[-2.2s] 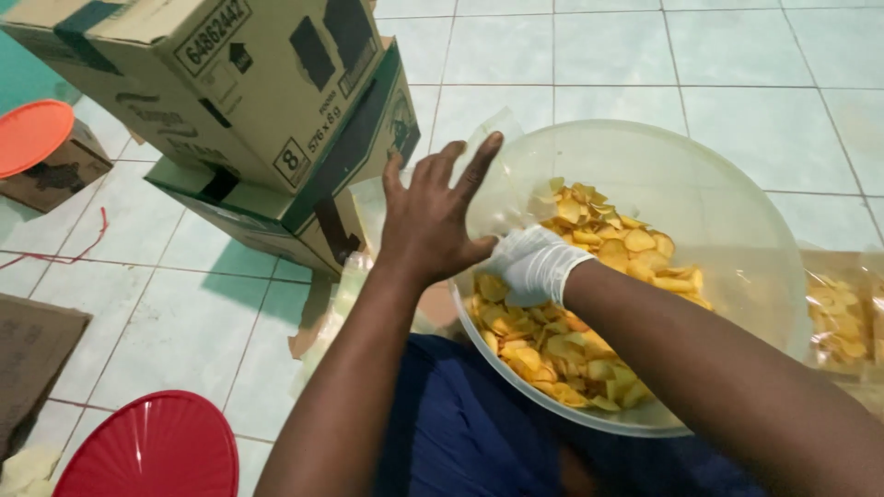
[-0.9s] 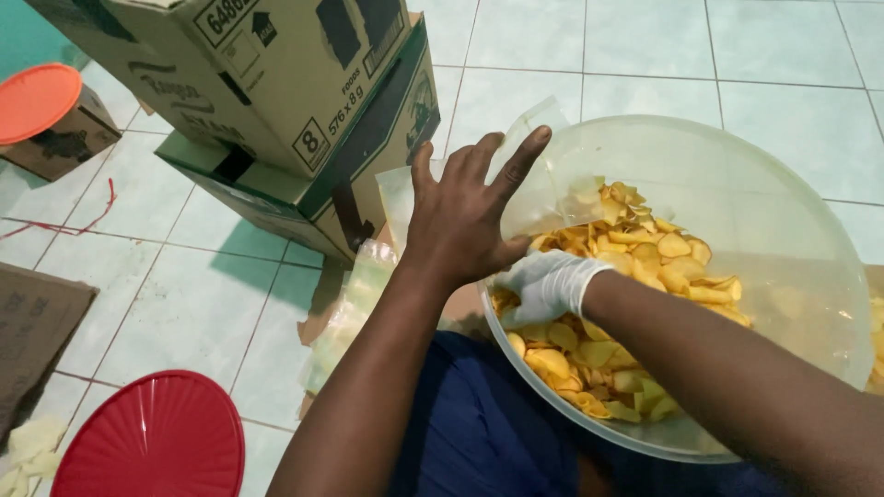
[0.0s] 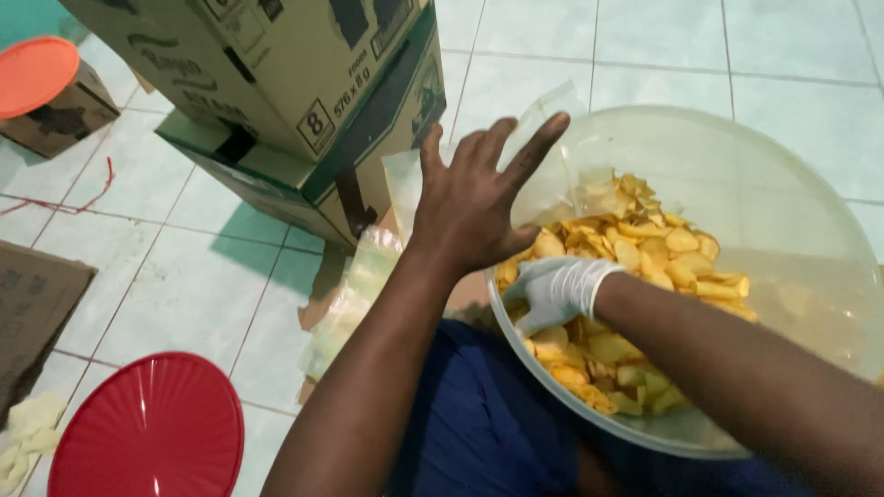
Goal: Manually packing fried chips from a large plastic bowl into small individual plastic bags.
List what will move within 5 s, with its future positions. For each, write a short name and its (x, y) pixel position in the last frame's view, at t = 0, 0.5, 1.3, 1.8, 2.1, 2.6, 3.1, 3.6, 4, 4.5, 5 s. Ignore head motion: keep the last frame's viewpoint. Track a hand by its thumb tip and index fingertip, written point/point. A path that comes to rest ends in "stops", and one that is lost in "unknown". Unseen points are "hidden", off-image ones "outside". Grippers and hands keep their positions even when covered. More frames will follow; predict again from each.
large translucent plastic bowl: (687, 279) (679, 278) (678, 280) (677, 285) (680, 273) (674, 269) (680, 282) (681, 281) (677, 274) (666, 278) (666, 278)
small clear plastic bag: (561, 155) (562, 154) (562, 153) (560, 157) (564, 150) (562, 151) (568, 156) (561, 155) (565, 153) (743, 163) (732, 222)
left hand: (530, 228)/(558, 116) (531, 228)/(559, 120) (525, 230)/(557, 120) (521, 227)/(557, 122) (526, 222)/(559, 120) (527, 222)/(565, 120) (527, 230)/(562, 123) (526, 231)/(561, 123) (527, 226)/(568, 121) (670, 253)/(746, 83) (695, 284)/(768, 128)
right hand: (517, 335)/(511, 310) (663, 351)/(637, 335) (550, 306)/(529, 291) (568, 334)/(543, 309) (642, 355)/(594, 335) (678, 308)/(649, 303) (562, 274)/(537, 265) (599, 313)/(567, 296) (688, 319)/(659, 315) (723, 290)/(712, 253) (767, 260)/(763, 252)

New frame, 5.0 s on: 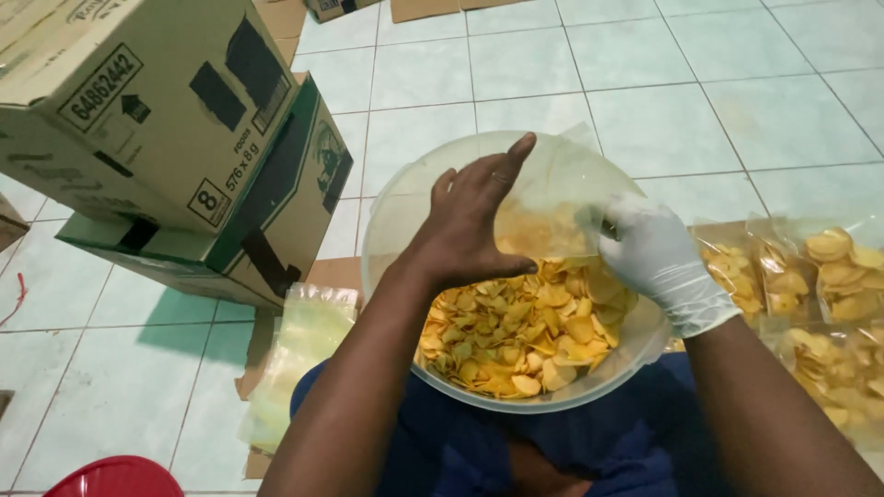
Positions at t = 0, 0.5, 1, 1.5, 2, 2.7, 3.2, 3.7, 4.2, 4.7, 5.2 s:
small clear plastic bag: (550, 210) (521, 245) (533, 273) (529, 241) (528, 243) (529, 249) (524, 244) (520, 242) stops
left hand: (530, 267)/(526, 135) (500, 298)/(507, 189) (546, 322)/(542, 184) (520, 277)/(527, 167) (517, 285)/(523, 175) (510, 286)/(520, 177) (506, 281)/(516, 172) stops
right hand: (597, 233)/(593, 227) (581, 249)/(558, 216) (574, 264)/(531, 261) (584, 241)/(561, 235) (562, 231)/(557, 203) (560, 233)/(560, 227) (574, 222)/(561, 211) (566, 273)/(564, 257) (580, 231)/(576, 224) (556, 228)/(548, 214) (546, 231)/(541, 207)

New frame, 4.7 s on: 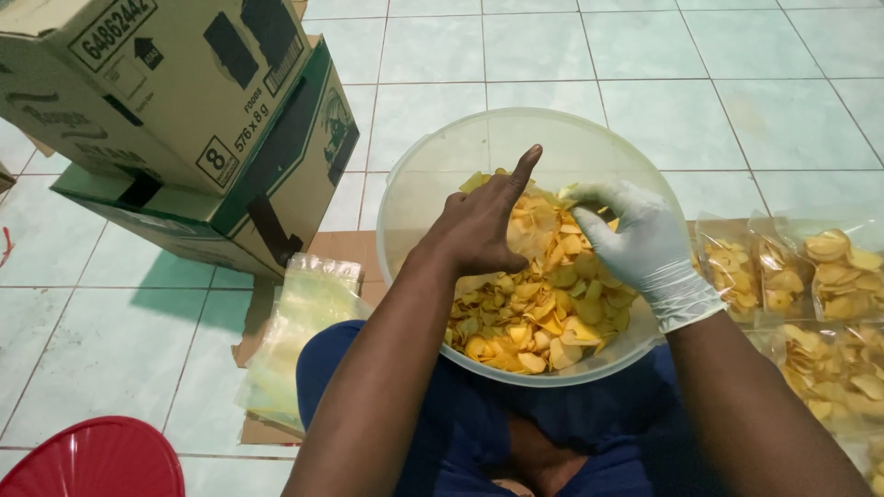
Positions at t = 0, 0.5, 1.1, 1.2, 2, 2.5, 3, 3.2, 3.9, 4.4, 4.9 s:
right hand: (577, 211)/(571, 195) (566, 213)/(563, 188) (557, 224)/(554, 195) (559, 223)/(551, 197) (570, 199)/(563, 199) (567, 207)/(562, 209) (572, 204)/(560, 188) (594, 205)/(585, 191) (558, 282)/(533, 256) (575, 269)/(568, 249) (580, 215)/(586, 196)

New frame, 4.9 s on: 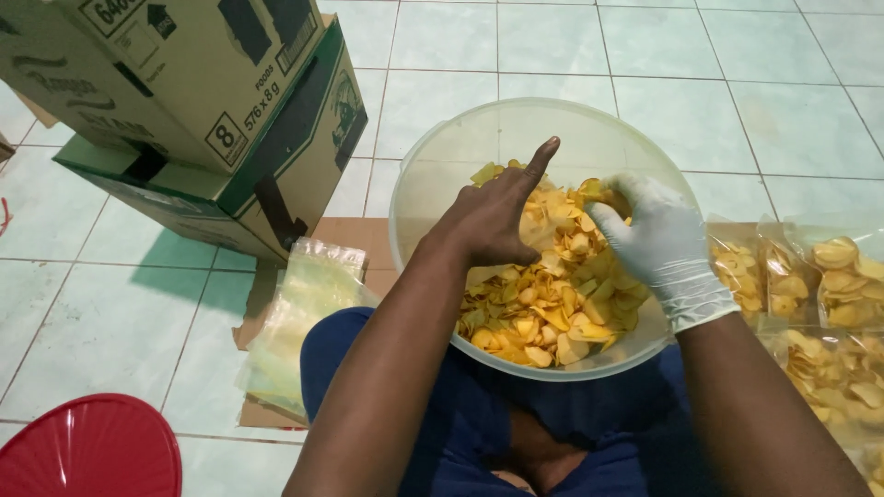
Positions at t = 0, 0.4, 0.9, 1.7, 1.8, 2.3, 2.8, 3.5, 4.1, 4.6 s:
right hand: (596, 210)/(603, 191) (589, 215)/(586, 181) (587, 219)/(588, 190) (579, 212)/(578, 189) (581, 211)/(580, 187) (584, 207)/(583, 183) (587, 205)/(585, 176) (584, 199)/(581, 187) (590, 194)/(579, 186) (606, 204)/(597, 191)

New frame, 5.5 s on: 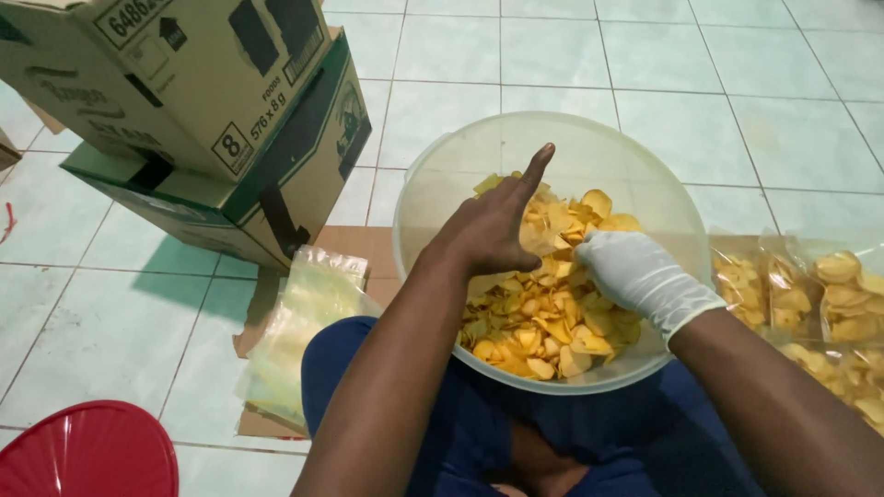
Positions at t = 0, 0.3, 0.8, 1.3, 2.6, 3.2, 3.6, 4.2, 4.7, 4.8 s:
right hand: (593, 274)/(581, 264) (589, 289)/(555, 283) (579, 310)/(545, 291) (585, 285)/(582, 280) (604, 227)/(604, 206) (619, 225)/(616, 197) (607, 242)/(611, 223) (600, 208)/(607, 179) (578, 193)/(593, 188) (585, 186)/(600, 185)

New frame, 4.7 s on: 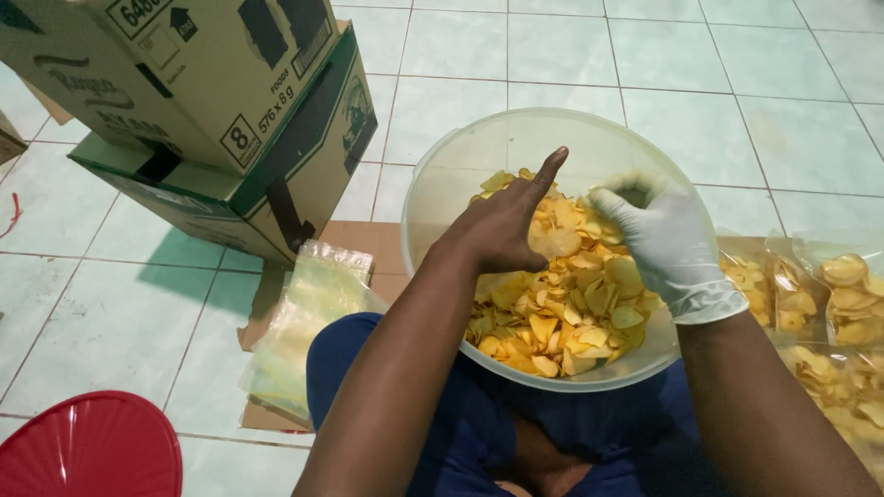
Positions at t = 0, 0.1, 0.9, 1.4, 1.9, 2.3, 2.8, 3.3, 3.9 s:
right hand: (589, 189)/(605, 185) (596, 182)/(612, 182) (597, 197)/(616, 182) (612, 179)/(617, 170) (617, 239)/(614, 230) (626, 319)/(596, 299) (613, 307)/(606, 294) (630, 246)/(631, 225) (575, 225)/(582, 197)

